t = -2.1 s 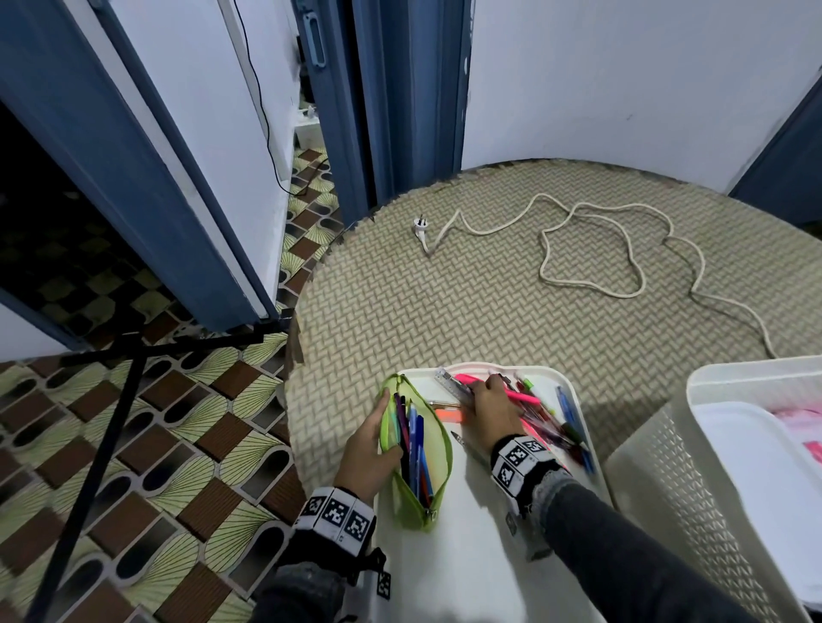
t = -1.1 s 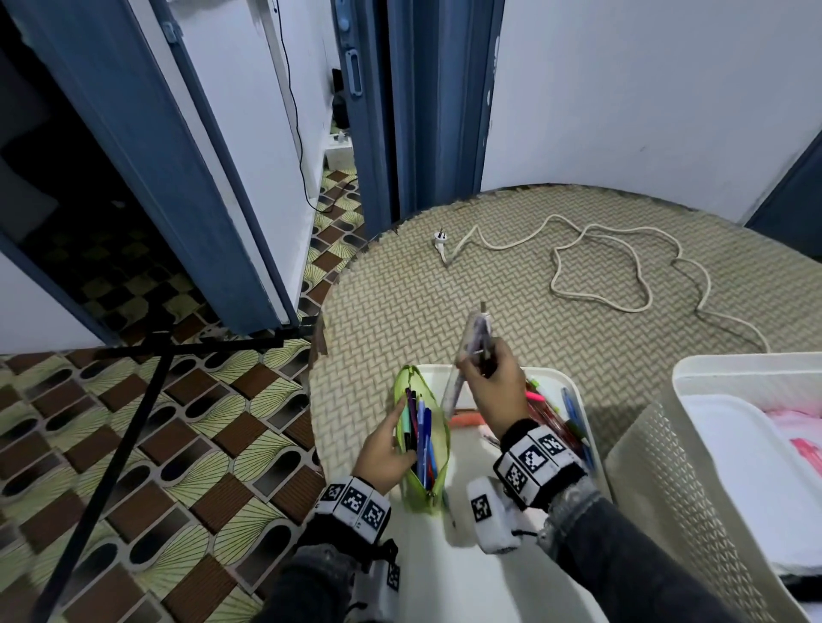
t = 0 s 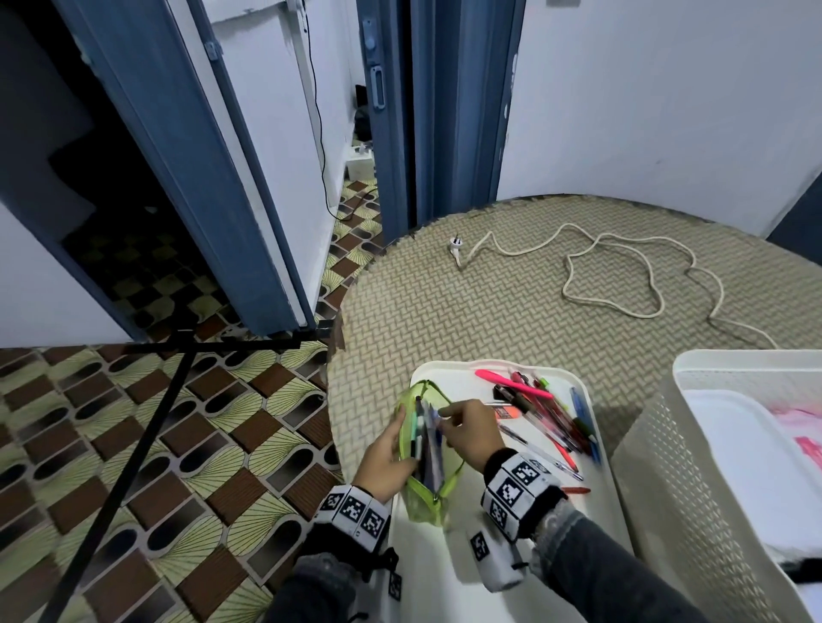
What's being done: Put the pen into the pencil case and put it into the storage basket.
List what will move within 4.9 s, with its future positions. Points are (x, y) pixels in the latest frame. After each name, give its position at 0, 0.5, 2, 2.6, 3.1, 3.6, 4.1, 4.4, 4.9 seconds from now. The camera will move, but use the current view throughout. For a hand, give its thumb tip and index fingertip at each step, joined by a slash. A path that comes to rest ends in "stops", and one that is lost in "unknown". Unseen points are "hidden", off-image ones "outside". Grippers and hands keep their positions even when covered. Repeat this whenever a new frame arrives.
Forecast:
green pencil case: (428, 450) (400, 463) (460, 443) (448, 440) (447, 432) (449, 430) (431, 422) (427, 419) (447, 415)
orange pencil: (570, 491) (570, 491) (509, 381) (423, 418) stops
clear and blue pen: (537, 451) (537, 451) (537, 451) (537, 451) (514, 435) (475, 374) (440, 402) stops
orange highlighter: (505, 412) (505, 412) (505, 412) (505, 412) (505, 412) (505, 412) (505, 412) (473, 408) (482, 334)
left hand: (410, 464)/(404, 405) (369, 484)/(373, 427) (436, 450)/(450, 402) (424, 447)/(433, 400) (427, 436)/(428, 393) (428, 431)/(434, 386) (403, 424)/(407, 386) (403, 426)/(402, 383) (418, 421)/(424, 373)
right hand: (437, 416)/(438, 419) (434, 470)/(449, 455) (516, 363)/(536, 329) (452, 406)/(458, 387) (532, 447)/(524, 433) (472, 378)/(498, 327) (496, 391)/(483, 380) (484, 412)/(476, 402) (475, 350)/(488, 313)

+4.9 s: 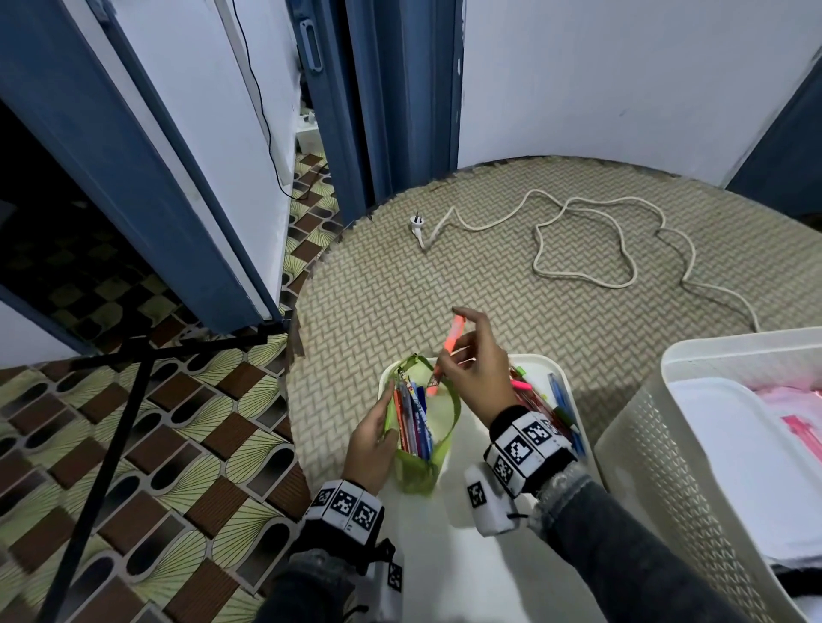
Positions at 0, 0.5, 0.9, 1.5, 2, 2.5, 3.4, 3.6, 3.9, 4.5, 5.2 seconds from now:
green pencil case: (420, 425) (419, 417) (405, 419) (408, 421) (421, 434) (429, 437) (431, 421) (431, 421) (434, 421) (438, 425) (421, 422)
orange highlighter: (447, 349) (430, 423) (430, 423) (430, 423) (430, 423) (430, 423) (430, 423) (430, 423) (430, 423) hidden hidden
pink highlighter: (519, 384) (470, 369) (459, 362) (489, 336) (435, 377) (428, 426) stops
slim metallic pen: (457, 403) (457, 403) (459, 387) (472, 359) (407, 425) hidden hidden hidden hidden hidden hidden
bunch of black pens: hidden hidden hidden hidden (516, 398) (516, 398) (511, 380) (511, 378) (473, 330) (446, 342) (439, 408)
neon pink pencil: (536, 443) (536, 443) (536, 443) (536, 443) (536, 443) (536, 443) hidden hidden hidden hidden (505, 382)
left hand: (389, 435)/(391, 381) (387, 427)/(381, 377) (374, 432)/(367, 385) (389, 446)/(376, 389) (407, 443)/(389, 389) (413, 447)/(403, 390) (407, 440)/(400, 386) (408, 438)/(402, 384) (407, 441)/(403, 385) (416, 425)/(413, 379) (385, 431)/(382, 384)
right hand: (444, 354)/(455, 311) (491, 376)/(484, 365) (474, 385)/(469, 369) (468, 357)/(471, 357) (438, 393)/(431, 399) (447, 411)/(439, 406) (523, 405)/(524, 387) (508, 392)/(511, 386) (462, 345)/(472, 338) (440, 356)/(442, 350) (498, 386)/(491, 379)

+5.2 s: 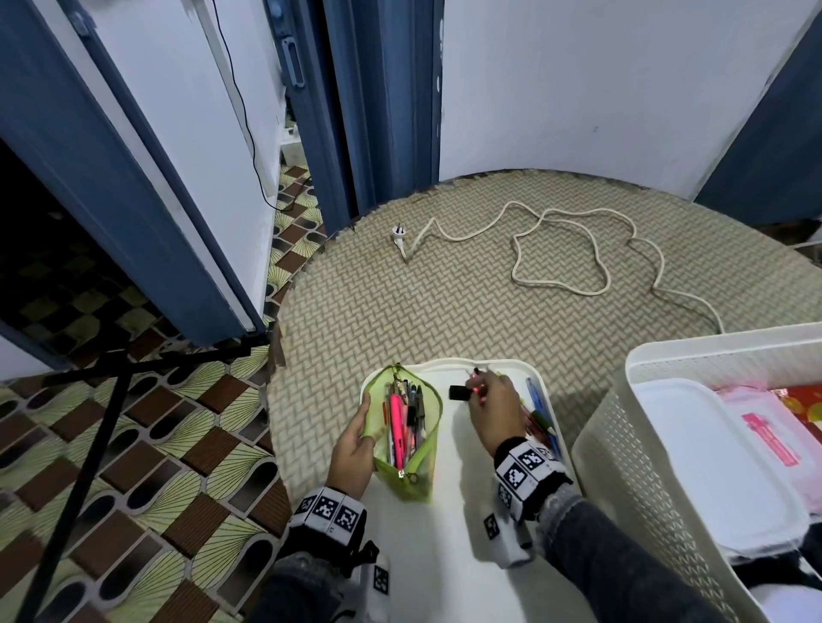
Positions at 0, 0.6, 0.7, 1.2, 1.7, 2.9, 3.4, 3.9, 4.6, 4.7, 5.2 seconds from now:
green pencil case: (402, 430) (404, 428) (407, 429) (405, 437) (412, 437) (422, 433) (443, 426) (437, 419) (440, 426) stops
neon pink pencil: (480, 387) (469, 363) (446, 357) (410, 429) (441, 417) stops
small black eraser: (459, 393) (459, 393) (459, 393) (459, 393) (458, 379) (425, 403) stops
white and green pen: hidden hidden hidden hidden hidden hidden hidden (518, 383) (488, 346) (465, 372) (466, 356)
red pen: hidden hidden hidden hidden hidden hidden hidden (501, 414) (469, 372) (451, 400) (448, 420)
left hand: (366, 440)/(363, 393) (378, 443)/(371, 393) (377, 447)/(374, 395) (382, 452)/(380, 397) (382, 447)/(378, 395) (431, 445)/(408, 385) (427, 427)/(415, 385) (417, 428)/(412, 387) stops
right hand: (477, 392)/(470, 385) (461, 371)/(492, 315) (434, 369)/(464, 296) (404, 422)/(409, 368) (459, 379)/(446, 363) (444, 432)/(430, 395) (507, 398)/(497, 380) (522, 413)/(523, 389) (472, 368)/(476, 362) (449, 397)/(453, 393) (460, 374)/(460, 371)

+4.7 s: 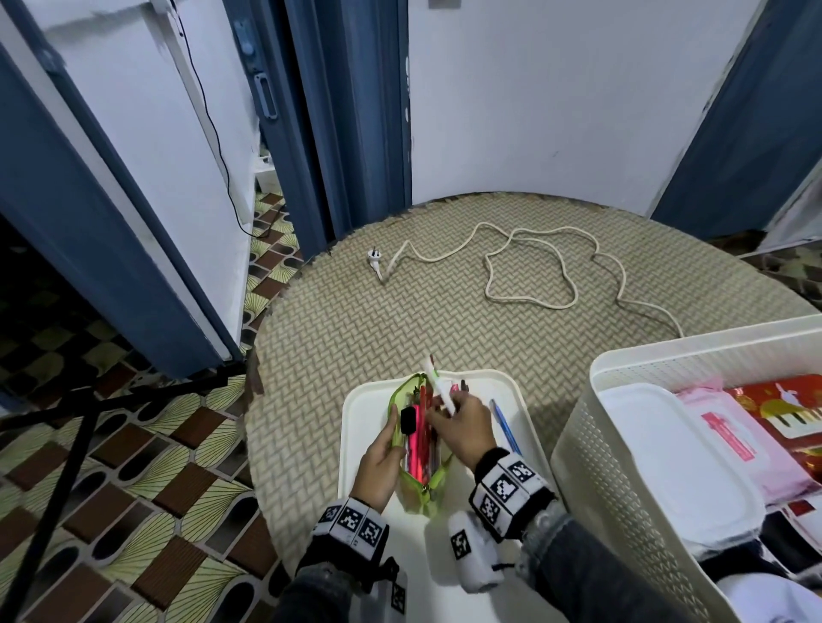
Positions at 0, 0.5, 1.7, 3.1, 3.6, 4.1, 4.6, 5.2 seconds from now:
white and green pen: (441, 388) (440, 371) (416, 431) stops
red pen: (430, 417) (429, 438) hidden hidden hidden hidden hidden hidden
dark brown pen: hidden hidden (467, 418) (435, 427) (435, 427) (435, 427) (435, 427) hidden
pink pen: (462, 423) (462, 423) (462, 423) (455, 416) (479, 365) (405, 426) stops
blue pen: (505, 428) (505, 428) (505, 428) (505, 428) (505, 428) (505, 428) (500, 419) (417, 443)
left hand: (397, 449)/(394, 405) (399, 448)/(392, 405) (373, 453)/(371, 408) (383, 447)/(386, 406) (388, 453)/(389, 406) (392, 443)/(394, 407) (402, 462)/(392, 409) (400, 466)/(391, 421)
right hand: (428, 414)/(432, 410) (438, 390)/(437, 388) (468, 434)/(479, 419) (458, 412)/(461, 404) (458, 401)/(489, 345) (406, 456)/(409, 408) (499, 435)/(499, 415) (415, 434)/(415, 388)

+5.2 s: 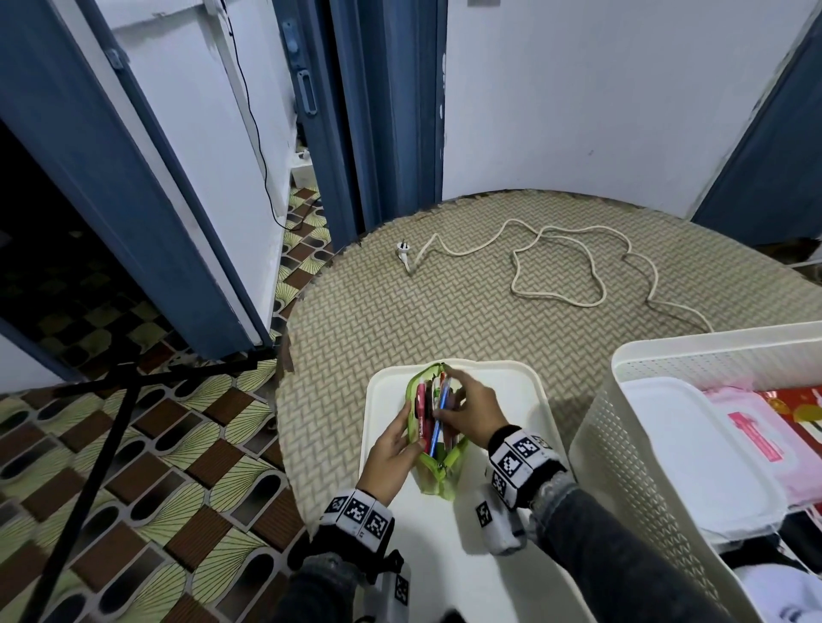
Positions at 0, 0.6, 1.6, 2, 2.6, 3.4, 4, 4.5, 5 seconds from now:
green pencil case: (435, 432) (436, 426) (423, 453) (440, 444) (445, 460) (453, 503) (454, 504) (458, 507) (480, 500)
left hand: (420, 445)/(412, 402) (444, 503)/(420, 438) (370, 446)/(381, 444) (374, 434)/(387, 434) (394, 440)/(399, 436) (455, 513)/(465, 461) (446, 521)/(455, 484) (457, 511)/(463, 472) (439, 540)/(440, 485)
right hand: (435, 415)/(438, 372) (450, 473)/(438, 462) (472, 412)/(467, 400) (481, 401)/(498, 390) (511, 436)/(523, 430) (504, 495)/(495, 499) (496, 490)/(495, 493) (502, 491)/(506, 497) (444, 504)/(439, 498)

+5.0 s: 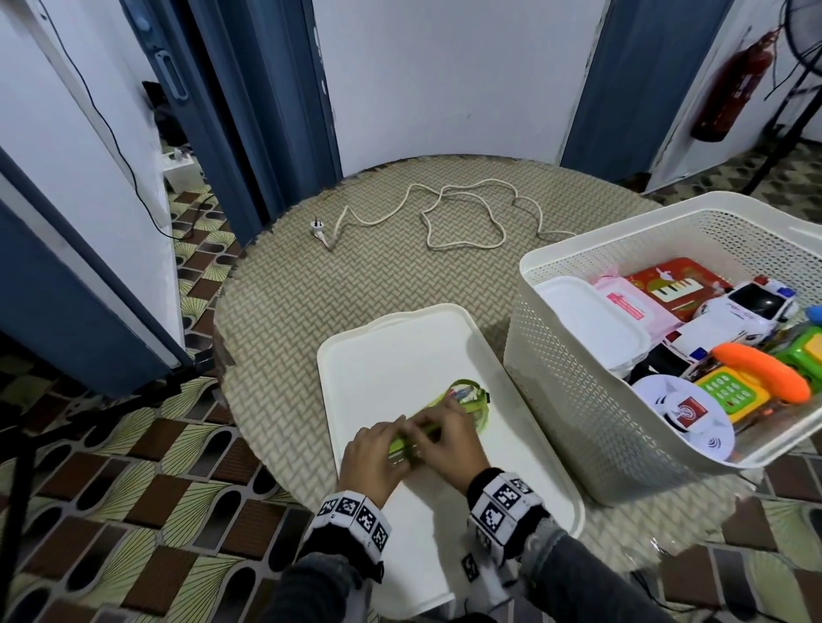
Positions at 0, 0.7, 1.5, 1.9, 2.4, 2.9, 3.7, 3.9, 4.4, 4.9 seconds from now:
green pencil case: (443, 414) (436, 437) (428, 441) (413, 456) (409, 457) (410, 458) (430, 427) (456, 395) (533, 289) (795, 195)
left hand: (416, 459)/(406, 416) (435, 472)/(419, 407) (425, 469)/(416, 421) (417, 469)/(413, 429) (408, 470)/(401, 436) (410, 466)/(404, 438) (407, 438)/(403, 418) (426, 414)/(441, 396) (514, 273)/(474, 221) (770, 157)/(662, 113)
right hand: (414, 422)/(409, 421) (459, 431)/(446, 407) (449, 410)/(440, 388) (435, 417)/(431, 416) (409, 445)/(407, 437) (414, 451)/(416, 446) (452, 415)/(480, 389) (453, 389)/(498, 346) (563, 300)/(565, 255) outside

